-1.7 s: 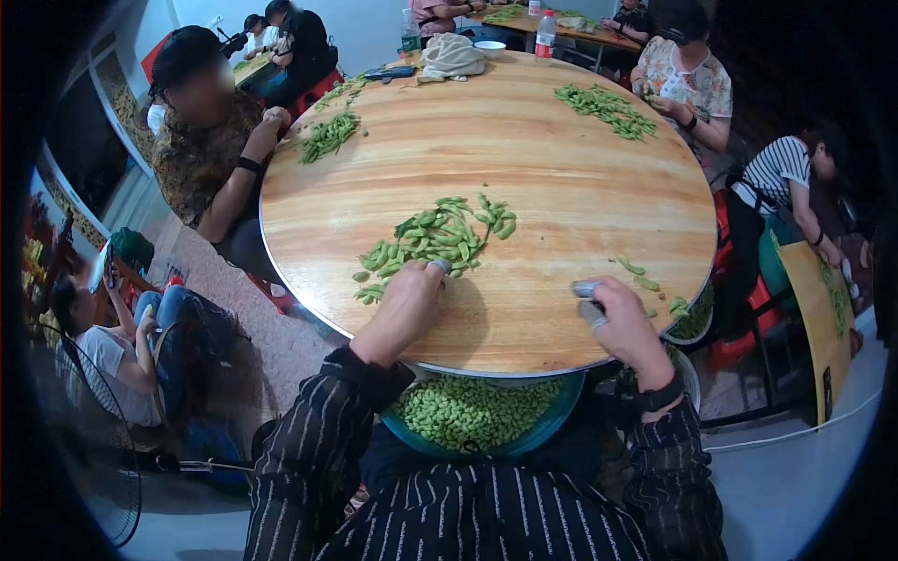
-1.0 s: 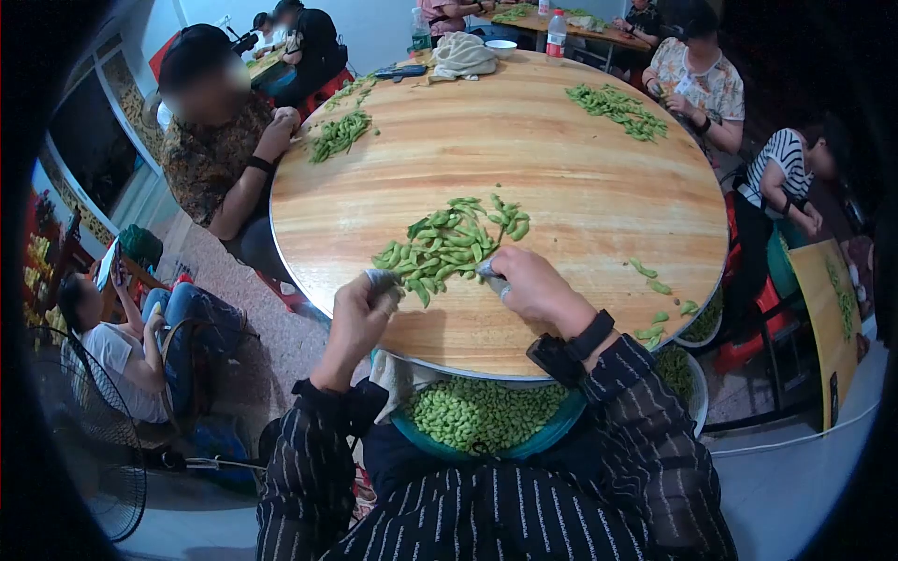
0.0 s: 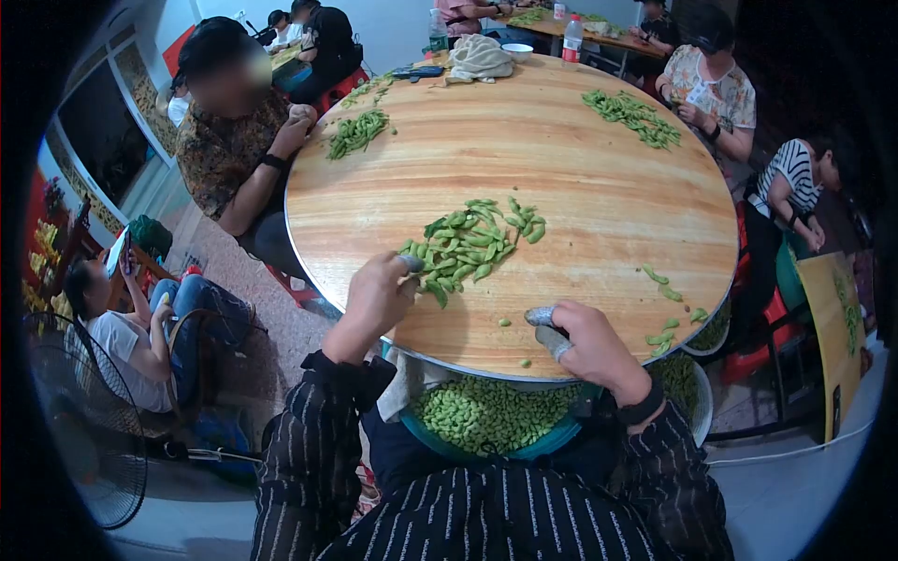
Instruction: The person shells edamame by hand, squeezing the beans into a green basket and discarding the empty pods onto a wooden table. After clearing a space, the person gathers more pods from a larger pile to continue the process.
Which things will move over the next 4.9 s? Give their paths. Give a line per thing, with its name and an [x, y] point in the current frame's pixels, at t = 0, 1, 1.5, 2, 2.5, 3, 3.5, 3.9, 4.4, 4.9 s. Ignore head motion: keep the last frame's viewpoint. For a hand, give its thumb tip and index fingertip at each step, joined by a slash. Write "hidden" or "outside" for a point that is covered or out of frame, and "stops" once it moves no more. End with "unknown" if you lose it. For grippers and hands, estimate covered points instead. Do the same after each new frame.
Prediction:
green edamame pod: hidden [611, 285] [597, 263] stops
green edamame pod: hidden [447, 282] [511, 341] [524, 381] [520, 380] [521, 387] [520, 389] [521, 391] [504, 388] [508, 384]
left hand: [412, 282]/[416, 271] [443, 289]/[440, 281] [502, 339]/[506, 331] [515, 377]/[517, 359] [516, 385]/[518, 363] [519, 390]/[522, 371] [519, 405]/[504, 390] [513, 391]/[511, 394] [494, 391]/[503, 385] [489, 389]/[504, 381]
right hand: [544, 335]/[534, 320] [651, 318]/[658, 302] [526, 376]/[522, 351] [530, 385]/[518, 384] [527, 387]/[515, 390] [525, 390]/[516, 394] [527, 390]/[518, 387] [524, 398]/[514, 392] [517, 408]/[519, 396] [520, 383]/[516, 377]

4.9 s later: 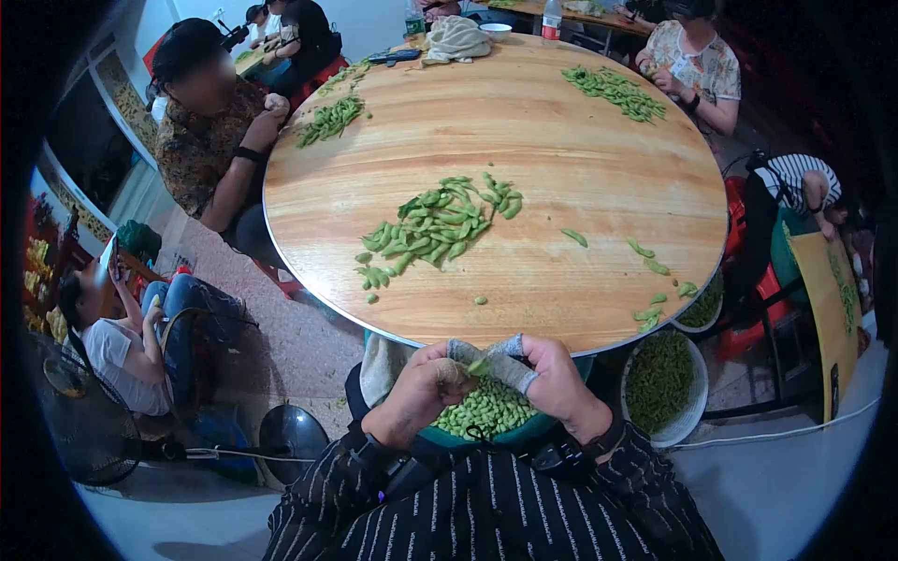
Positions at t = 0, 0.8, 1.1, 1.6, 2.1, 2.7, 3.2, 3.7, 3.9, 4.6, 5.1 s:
green edamame pod: [478, 365] [621, 280] stops
green edamame pod: hidden [413, 270] [491, 342] [501, 361] [502, 357] [499, 359] [482, 374] [494, 365] [604, 297] [608, 281] [608, 281]
green edamame pod: hidden hidden [480, 338] [484, 341] [488, 344] [485, 345] [485, 345] [485, 345] [489, 348] [504, 369] [506, 367]
left hand: [463, 371]/[479, 361] [418, 274]/[408, 272] [479, 344]/[485, 345] [495, 367]/[497, 369] [504, 369]/[503, 367] [499, 372]/[494, 360] [476, 378]/[488, 372] [471, 371]/[483, 353] [485, 358]/[477, 334] [499, 378]/[510, 381] [500, 390]/[481, 378]
right hand: [495, 364]/[492, 358] [572, 335]/[571, 316] [509, 353]/[501, 337] [512, 364]/[503, 364] [508, 361]/[500, 363] [508, 362]/[498, 356] [494, 397]/[495, 376] [514, 369]/[515, 351] [619, 306]/[625, 289] [517, 367]/[504, 368] [511, 363]/[504, 360]

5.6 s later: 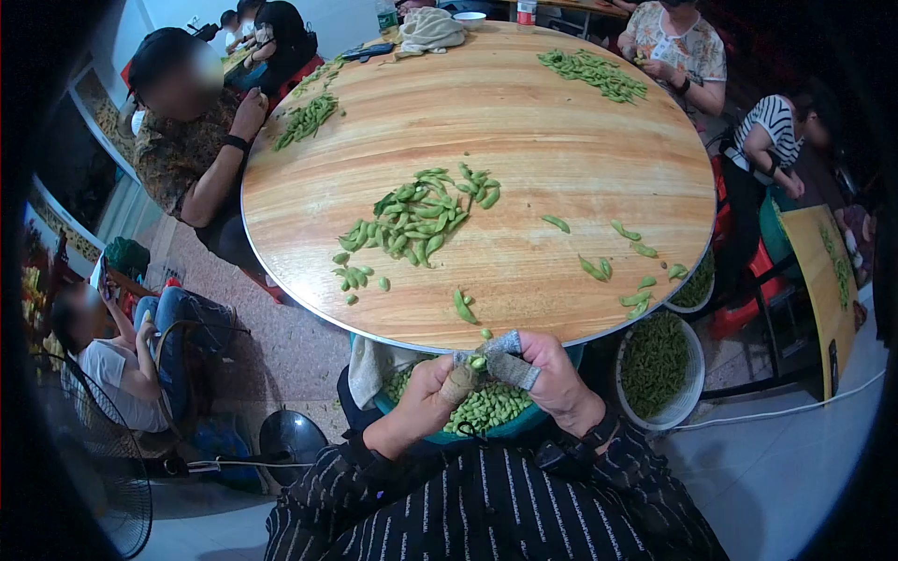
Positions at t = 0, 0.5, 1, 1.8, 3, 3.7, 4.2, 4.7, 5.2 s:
green edamame pod: [463, 306] [463, 306] [463, 306] [463, 306] [463, 306] [464, 307] [436, 305] [477, 356] [467, 341]
green edamame pod: [477, 362] [472, 369] [463, 356] [484, 359] [465, 364] [611, 255] stops
left hand: [473, 371]/[480, 378] [478, 379]/[478, 361] [469, 366]/[465, 343] [476, 380]/[474, 356] [459, 373]/[466, 365] [473, 321]/[451, 315] [438, 317]/[436, 312] [475, 372]/[483, 370] [471, 356]/[482, 344]
right hand: [490, 361]/[479, 358] [481, 364]/[476, 354] [489, 367]/[474, 357] [495, 363]/[482, 363] [473, 377]/[470, 365] [584, 292]/[585, 270] [491, 349]/[472, 331] [486, 359]/[473, 348] [477, 358]/[472, 339]

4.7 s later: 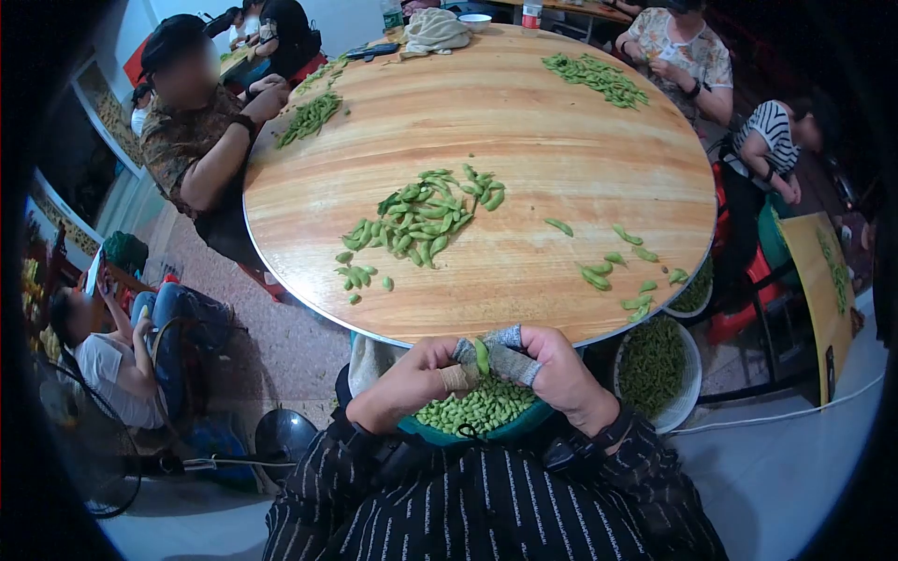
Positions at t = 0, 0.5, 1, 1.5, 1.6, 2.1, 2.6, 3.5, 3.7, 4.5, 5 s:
green edamame pod: [483, 356] [472, 342] [478, 368] [478, 366] [477, 369] [477, 384] [475, 383] [460, 373] [461, 376] [454, 389] [454, 380]
left hand: [480, 373]/[488, 370] [477, 356]/[486, 345] [477, 374]/[488, 370] [474, 376]/[484, 368] [474, 378]/[483, 368] [476, 390]/[486, 381] [481, 395]/[465, 387] [461, 376]/[471, 377] [461, 378]/[466, 384] [451, 394]/[461, 388] [461, 392]/[468, 377]
right hand: [492, 359]/[478, 348] [482, 359]/[477, 339] [490, 370]/[476, 363] [492, 371]/[480, 368] [491, 374]/[479, 371] [488, 383]/[476, 379] [485, 383]/[477, 375] [471, 390]/[475, 379] [472, 392]/[479, 382] [471, 389]/[465, 385] [474, 392]/[473, 380]

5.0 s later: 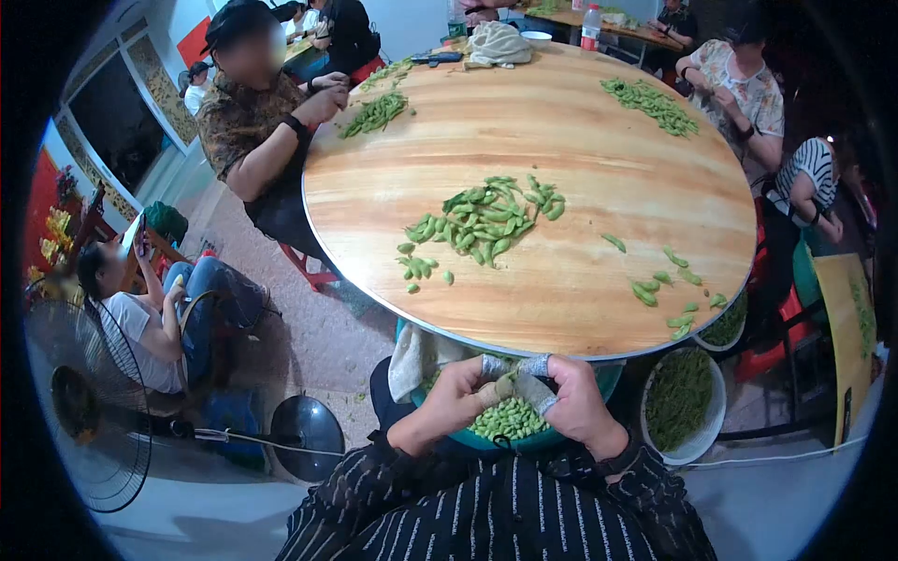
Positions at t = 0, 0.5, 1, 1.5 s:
green edamame pod: [511, 373] [497, 373] [635, 257] [643, 268]
left hand: [513, 387]/[519, 375] [489, 379]/[506, 372] [420, 292]/[406, 285] [401, 286]/[391, 284]
right hand: [525, 388]/[525, 377] [513, 384]/[521, 377] [625, 298]/[626, 280] [469, 247]/[466, 229]

